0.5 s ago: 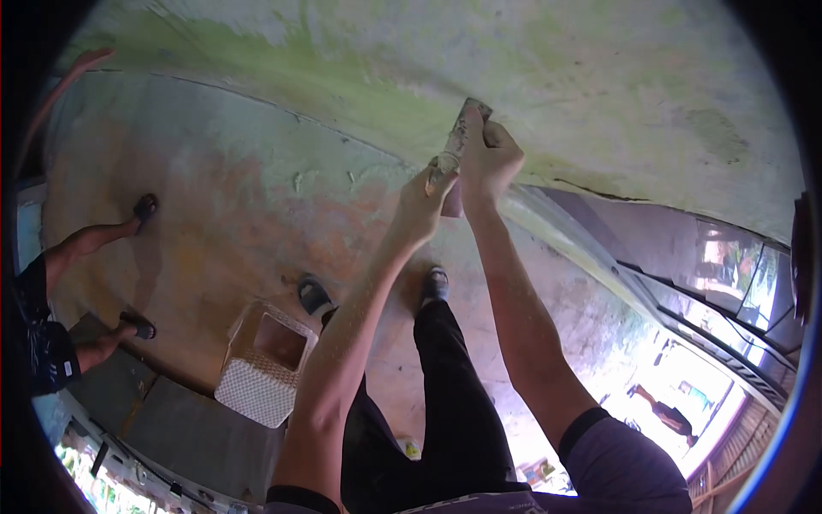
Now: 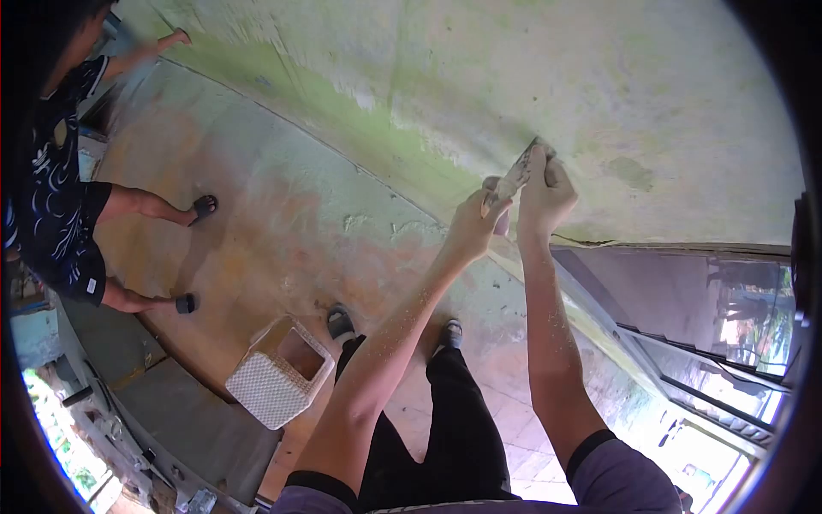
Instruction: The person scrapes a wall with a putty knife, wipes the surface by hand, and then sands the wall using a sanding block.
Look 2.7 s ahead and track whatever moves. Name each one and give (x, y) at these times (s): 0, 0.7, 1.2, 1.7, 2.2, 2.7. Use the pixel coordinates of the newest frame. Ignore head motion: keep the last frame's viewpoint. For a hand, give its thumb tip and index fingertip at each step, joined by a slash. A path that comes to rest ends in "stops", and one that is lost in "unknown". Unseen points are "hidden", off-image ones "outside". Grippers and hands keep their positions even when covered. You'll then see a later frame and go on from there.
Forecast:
metal putty knife: (514, 177) (540, 386) hidden hidden (494, 361) (528, 254)
reddish-brown sanding block: (498, 218) (485, 412) (378, 432) (270, 433) (313, 371) (436, 251)
left hand: (509, 201)/(498, 197) (494, 430)/(492, 419) (366, 439)/(379, 420) (298, 464)/(276, 407) (296, 367)/(312, 361) (434, 259)/(433, 248)
right hand: (537, 153)/(534, 185) (548, 370)/(533, 380) unknown

